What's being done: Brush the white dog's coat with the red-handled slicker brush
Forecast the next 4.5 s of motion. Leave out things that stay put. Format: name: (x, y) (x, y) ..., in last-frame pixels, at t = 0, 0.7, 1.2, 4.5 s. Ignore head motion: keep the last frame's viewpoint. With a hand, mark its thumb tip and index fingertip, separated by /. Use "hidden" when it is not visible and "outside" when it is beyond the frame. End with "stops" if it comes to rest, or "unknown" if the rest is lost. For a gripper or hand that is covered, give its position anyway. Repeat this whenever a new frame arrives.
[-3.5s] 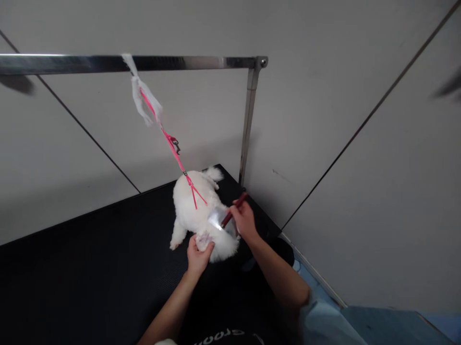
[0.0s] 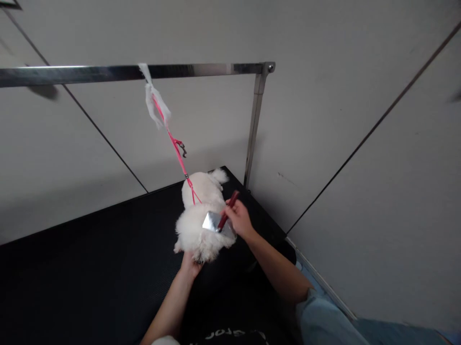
red-handled slicker brush: (222, 218) (234, 205) (221, 207) (229, 213)
left hand: (199, 238)/(200, 233) (208, 234)/(207, 229) (210, 233)/(206, 227) (186, 236)/(180, 231)
right hand: (225, 209)/(227, 206) (232, 204)/(235, 198) (224, 200)/(226, 196) (229, 204)/(231, 202)

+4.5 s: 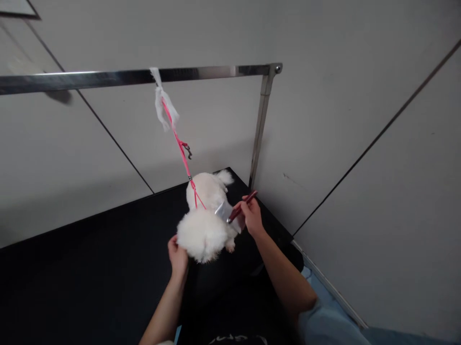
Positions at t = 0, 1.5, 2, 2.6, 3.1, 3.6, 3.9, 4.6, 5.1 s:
red-handled slicker brush: (233, 213) (204, 296) (207, 259) (203, 288) (199, 250) (198, 308) (222, 268) (196, 233) (209, 228)
left hand: (191, 237)/(185, 231) (193, 225)/(190, 226) (185, 229)/(184, 228) (183, 235)/(180, 233) (180, 235)/(177, 235) (173, 240)/(172, 238) (193, 240)/(184, 234) (181, 254)/(187, 244) (179, 255)/(183, 251)
right hand: (233, 204)/(236, 202) (205, 303)/(195, 299) (206, 289)/(198, 286) (204, 297)/(196, 301) (198, 282)/(190, 283) (196, 320)/(197, 323) (217, 286)/(216, 274) (202, 230)/(202, 229) (209, 228)/(210, 227)

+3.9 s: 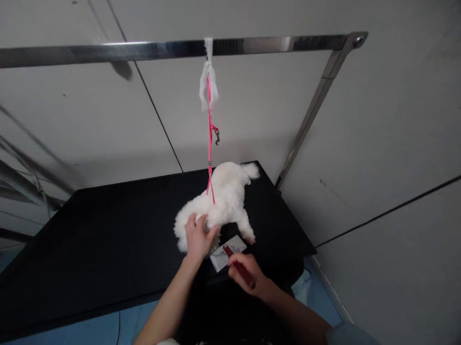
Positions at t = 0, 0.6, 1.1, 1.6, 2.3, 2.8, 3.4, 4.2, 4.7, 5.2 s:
red-handled slicker brush: (233, 261) (215, 220) (228, 219) (236, 223) (258, 233) (242, 229) (219, 222) (216, 228) (227, 229) (222, 224)
left hand: (211, 225)/(204, 218) (198, 234)/(204, 227) (196, 235)/(200, 232) (196, 234)/(200, 232) (215, 229)/(220, 225) (203, 231)/(206, 231) (194, 229)/(194, 231) stops
right hand: (226, 276)/(226, 265) (221, 219)/(222, 218) (228, 219)/(229, 218) (233, 225)/(235, 224) (258, 235)/(260, 234) unknown

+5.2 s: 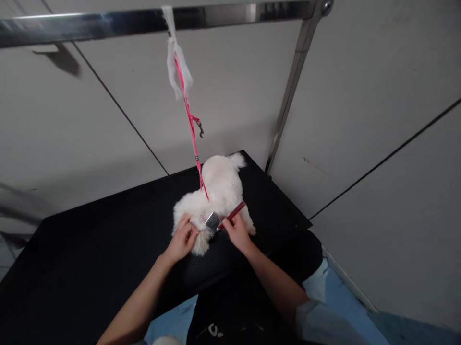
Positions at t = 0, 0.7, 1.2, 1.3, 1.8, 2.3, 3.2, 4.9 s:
red-handled slicker brush: (222, 218) (232, 210) (240, 207) (244, 205) (233, 222) (239, 219) (242, 203) (244, 236)
left hand: (197, 231)/(198, 233) (197, 230)/(198, 232) (199, 231)/(199, 233) (199, 232)/(198, 235) (199, 234)/(199, 236) (197, 232)/(197, 234) (200, 232)/(200, 234) (231, 245)/(237, 225)
right hand: (228, 220)/(230, 217) (231, 214)/(232, 209) (239, 209)/(241, 207) (240, 209)/(242, 207) (236, 219)/(239, 218) (237, 219)/(238, 217) (237, 207)/(239, 205) (242, 230)/(238, 228)

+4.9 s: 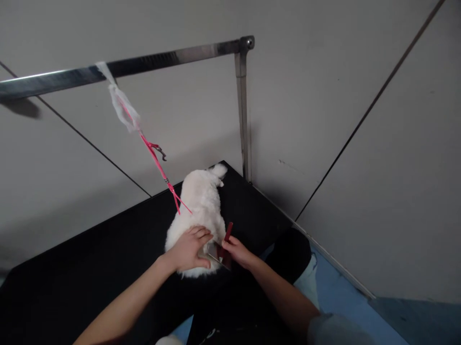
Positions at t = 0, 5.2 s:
red-handled slicker brush: (225, 246) (210, 221)
left hand: (211, 258)/(216, 236) (174, 251)/(175, 239)
right hand: (221, 240)/(220, 239) (200, 225)/(200, 224)

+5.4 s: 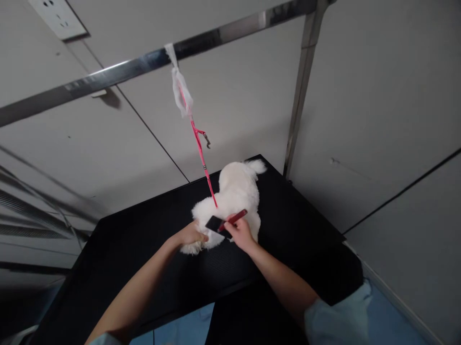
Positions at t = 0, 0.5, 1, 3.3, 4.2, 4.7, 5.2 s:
red-handled slicker brush: (223, 223) (227, 230) (254, 220) (256, 223) (261, 219) (235, 231) (247, 221)
right hand: (228, 225)/(228, 225) (231, 231)/(232, 229) (243, 225)/(245, 225) (250, 223)/(250, 220) (252, 221)/(253, 219) (243, 229)/(243, 226) (243, 224)/(244, 221)

